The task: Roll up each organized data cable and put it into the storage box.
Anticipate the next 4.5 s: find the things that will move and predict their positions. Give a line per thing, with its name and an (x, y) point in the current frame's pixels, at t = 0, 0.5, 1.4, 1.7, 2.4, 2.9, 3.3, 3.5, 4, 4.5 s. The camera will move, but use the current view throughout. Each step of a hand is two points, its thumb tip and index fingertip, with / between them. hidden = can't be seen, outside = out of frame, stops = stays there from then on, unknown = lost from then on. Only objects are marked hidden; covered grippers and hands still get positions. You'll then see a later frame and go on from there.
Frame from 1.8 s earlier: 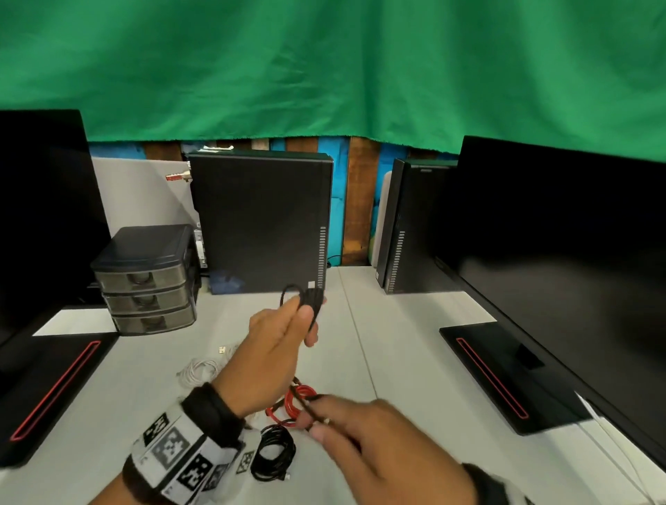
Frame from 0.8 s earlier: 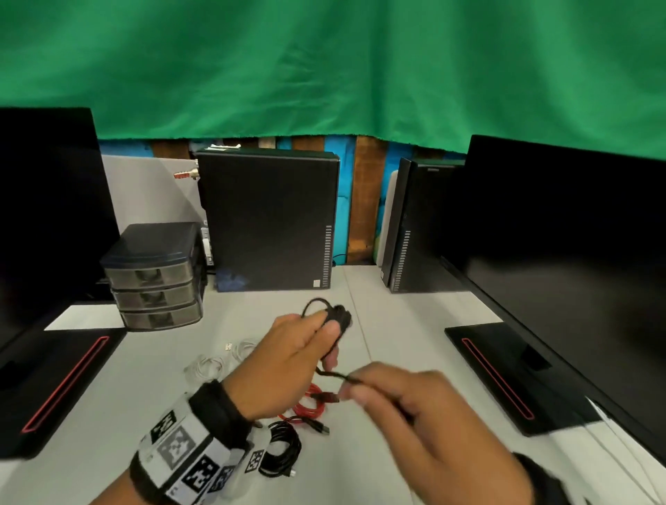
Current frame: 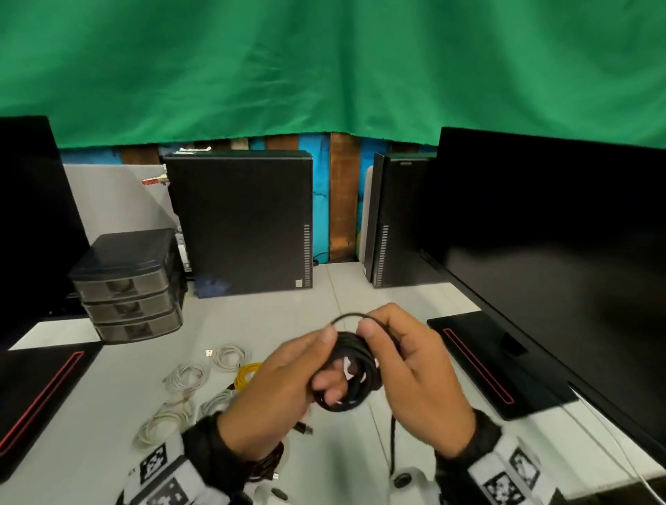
thick black cable: (349, 370) (251, 305) (287, 346) (313, 365) (293, 343) (216, 295) (254, 298) (290, 316) (299, 320) (321, 343)
left hand: (332, 328)/(342, 368) (224, 263)/(233, 298) (282, 296)/(288, 337) (294, 303)/(318, 370) (290, 302)/(281, 345) (219, 260)/(220, 291) (237, 267)/(252, 299) (272, 285)/(286, 321) (283, 293)/(316, 313) (311, 304)/(335, 335)
right hand: (363, 318)/(359, 342) (358, 374)/(383, 397) (358, 332)/(346, 348) (329, 365)/(308, 378) (274, 460)/(280, 387) (312, 444)/(325, 453) (336, 382)/(334, 389) (336, 366)/(333, 359) (334, 370)/(327, 354) (338, 365)/(330, 351)

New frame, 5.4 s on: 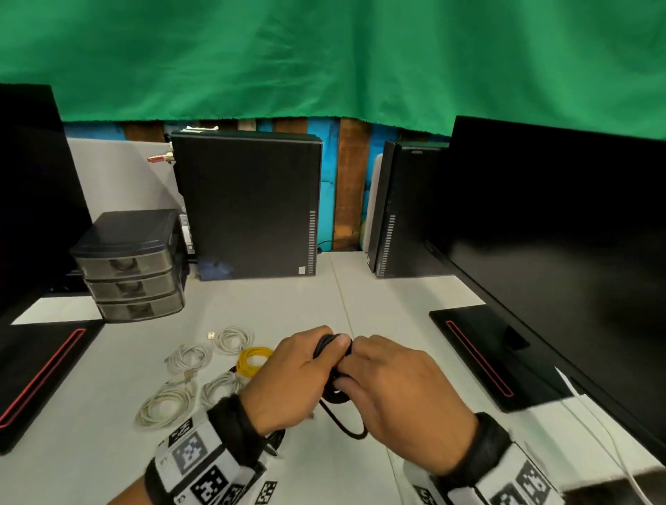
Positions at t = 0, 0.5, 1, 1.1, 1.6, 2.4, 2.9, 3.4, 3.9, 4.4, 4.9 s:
thick black cable: (334, 373) (338, 367) (349, 363) (346, 367) (295, 319) (263, 283) (266, 297) (263, 302) (191, 268) (167, 283) (154, 291)
grey three-drawer storage box: (131, 263) (131, 263) (131, 263) (131, 263) (131, 263) (131, 263) (131, 263) (142, 263) (143, 272) (144, 266) (144, 266)
translucent top drawer: (124, 266) (124, 266) (124, 266) (124, 266) (124, 266) (124, 266) (121, 258) (141, 273) (139, 286) (147, 300) (119, 294)
left hand: (345, 335)/(332, 368) (342, 314)/(340, 362) (333, 329)/(356, 346) (332, 325)/(356, 352) (289, 285)/(301, 305) (126, 286)/(117, 264) (130, 283)/(122, 256) (153, 281)/(147, 284) (138, 274)/(135, 283) (155, 305)/(148, 260) (143, 314)/(118, 264)
right hand: (341, 379)/(338, 384) (405, 313)/(395, 310) (358, 332)/(358, 342) (352, 332)/(346, 345) (296, 272)/(284, 282) (271, 270)/(261, 264) (273, 284)/(261, 282) (271, 289)/(258, 289) (200, 247)/(203, 253) (170, 260)/(176, 266) (148, 300)/(169, 295)

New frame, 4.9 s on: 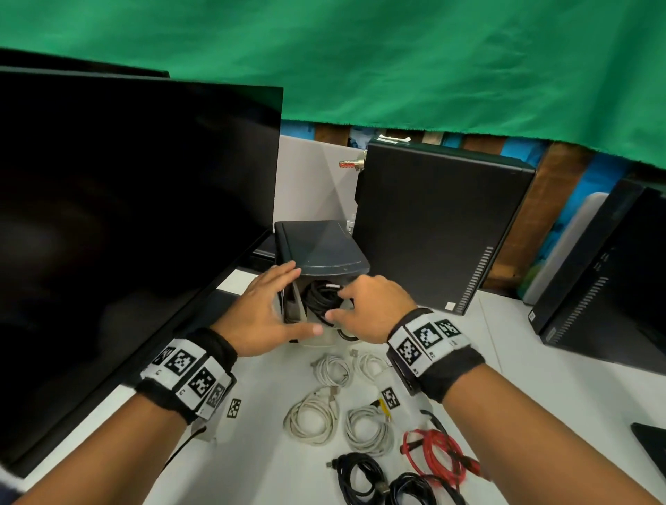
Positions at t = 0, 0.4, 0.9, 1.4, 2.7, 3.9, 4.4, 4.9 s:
thick black cable: (325, 299) (307, 290) (314, 293) (307, 286) (321, 282) hidden hidden hidden
coiled black cable: (412, 491) (412, 491) (412, 491) (412, 491) (409, 504) (335, 291) (325, 294) (327, 286)
left hand: (325, 329)/(301, 265) (323, 329)/(301, 264) (325, 326)/(304, 264) (316, 324)/(304, 273) (312, 296)/(307, 275) stops
right hand: (325, 312)/(339, 309) (316, 295)/(322, 290) (323, 301)/(322, 293) (304, 298)/(314, 317) (406, 483)/(419, 482) (357, 293)/(338, 292) (322, 306)/(331, 302) (350, 281)/(347, 283)

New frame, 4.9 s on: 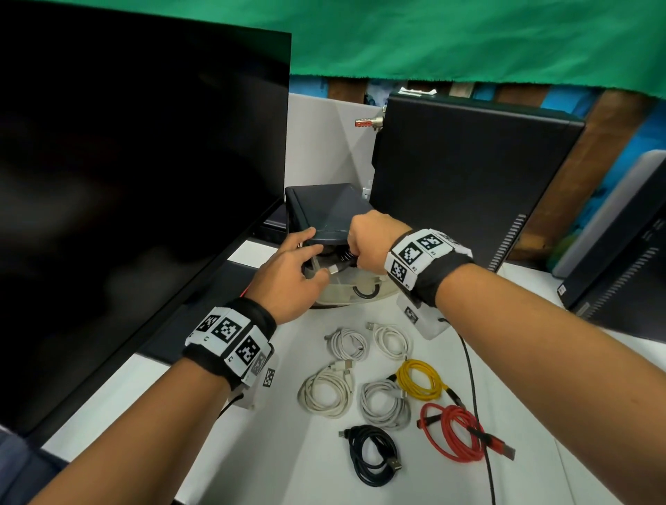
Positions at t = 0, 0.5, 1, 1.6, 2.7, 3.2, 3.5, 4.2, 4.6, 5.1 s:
coiled black cable: (341, 257) (355, 256) (355, 256) hidden hidden hidden hidden hidden hidden hidden
coiled black cable: (373, 454) (373, 454) (352, 444) (347, 266) hidden hidden hidden hidden hidden hidden
small coiled white cable: (392, 340) (392, 340) (392, 340) (392, 340) (392, 340) (392, 340) (392, 340) (372, 335) (369, 284) (333, 280)
translucent top drawer: (358, 285) (358, 285) (358, 285) (358, 285) (354, 250) (339, 249) stops
translucent middle drawer: hidden hidden hidden hidden (357, 273) (342, 271) (354, 296) (338, 301) stops
left hand: (325, 268)/(322, 244) (326, 267)/(322, 245) (328, 266)/(324, 244) (330, 272)/(319, 229) (336, 255)/(330, 261) (343, 308)/(339, 278) (355, 310)/(353, 300) (319, 280)/(316, 261) (319, 280)/(316, 261) (316, 290)/(314, 261)
right hand: (366, 252)/(362, 254) (357, 349)/(361, 355) (357, 464)/(389, 467) (346, 267)/(360, 275) (443, 314)/(443, 322) (455, 349)/(451, 358) (439, 350)/(436, 357) (374, 345)/(382, 334) (369, 296)/(383, 294) (331, 278)/(339, 274)

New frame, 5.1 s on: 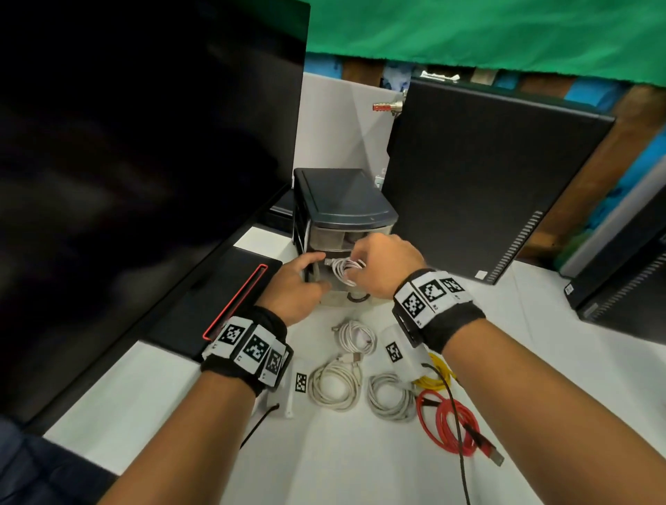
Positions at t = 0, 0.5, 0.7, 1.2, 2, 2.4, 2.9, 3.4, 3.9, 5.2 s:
small coiled white cable: (346, 271) (356, 260) (360, 256) (360, 256) (360, 256) (360, 256) (360, 256) hidden hidden hidden
small coiled white cable: (355, 336) (355, 336) (351, 333) (387, 326) (336, 268) (335, 262) (335, 262) (335, 262) (335, 262) hidden
coiled cream cable: (334, 383) (334, 383) (334, 383) (334, 383) (334, 383) (336, 380) (340, 348) (358, 274) (359, 275) hidden
translucent middle drawer: (352, 292) (352, 292) (352, 292) (352, 292) (352, 292) (352, 292) (352, 292) (352, 292) (357, 295) (346, 263)
left hand: (327, 280)/(326, 250) (329, 279)/(327, 249) (326, 281)/(326, 249) (329, 282)/(325, 249) (333, 278)/(326, 250) (330, 276)/(327, 249) (329, 278)/(326, 248) (328, 276)/(326, 248) (330, 274)/(324, 268) (372, 331)/(358, 313)
right hand: (344, 268)/(351, 264) (347, 269)/(354, 280) (368, 338)/(334, 324) (387, 352)/(364, 318) (324, 273)/(355, 300) (315, 393)/(320, 346) (336, 373)/(317, 341) (346, 282)/(358, 258) (360, 293)/(379, 281) (417, 355)/(418, 334)

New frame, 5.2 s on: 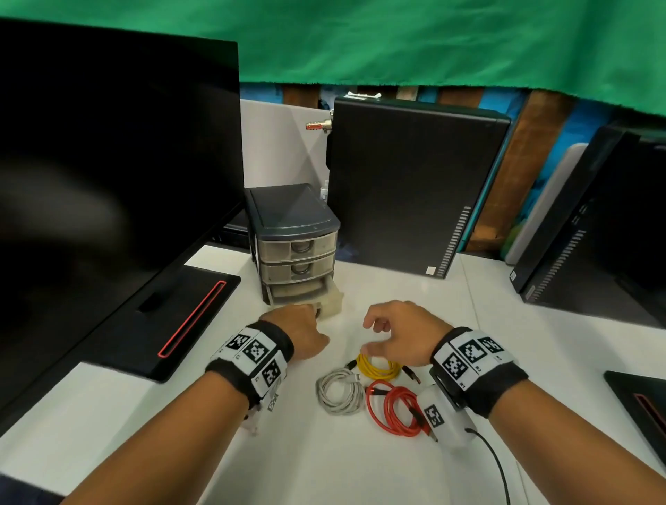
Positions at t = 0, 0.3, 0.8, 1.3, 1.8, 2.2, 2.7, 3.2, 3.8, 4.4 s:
coiled light grey cable: (339, 390) (336, 391) (322, 338) (290, 310) (305, 292) stops
coiled yellow cable: (378, 364) (378, 364) (378, 364) (378, 364) (378, 364) (378, 364) (360, 291) (282, 319) (293, 311) (293, 311)
coiled red cable: (396, 408) (396, 408) (396, 408) (396, 408) (396, 408) (396, 408) (396, 408) (396, 408) (389, 414) (317, 300)
translucent bottom drawer: (310, 303) (308, 317) (292, 345) (301, 345) stops
left hand: (323, 333)/(312, 318) (286, 300)/(288, 291) (285, 349)/(272, 291) (291, 351)/(272, 292) (293, 350)/(272, 292) (293, 348)/(274, 291) (294, 347)/(277, 291) (292, 351)/(275, 290) (307, 349)/(309, 338) (296, 337)/(299, 329)
right hand: (360, 349)/(363, 329) (325, 393)/(332, 372) (308, 367)/(315, 345) (286, 318)/(298, 323) (299, 313)/(305, 322) (361, 338)/(376, 323) (357, 309)/(374, 293) (294, 314)/(299, 315) (377, 459)/(377, 375) (320, 325)/(317, 294)

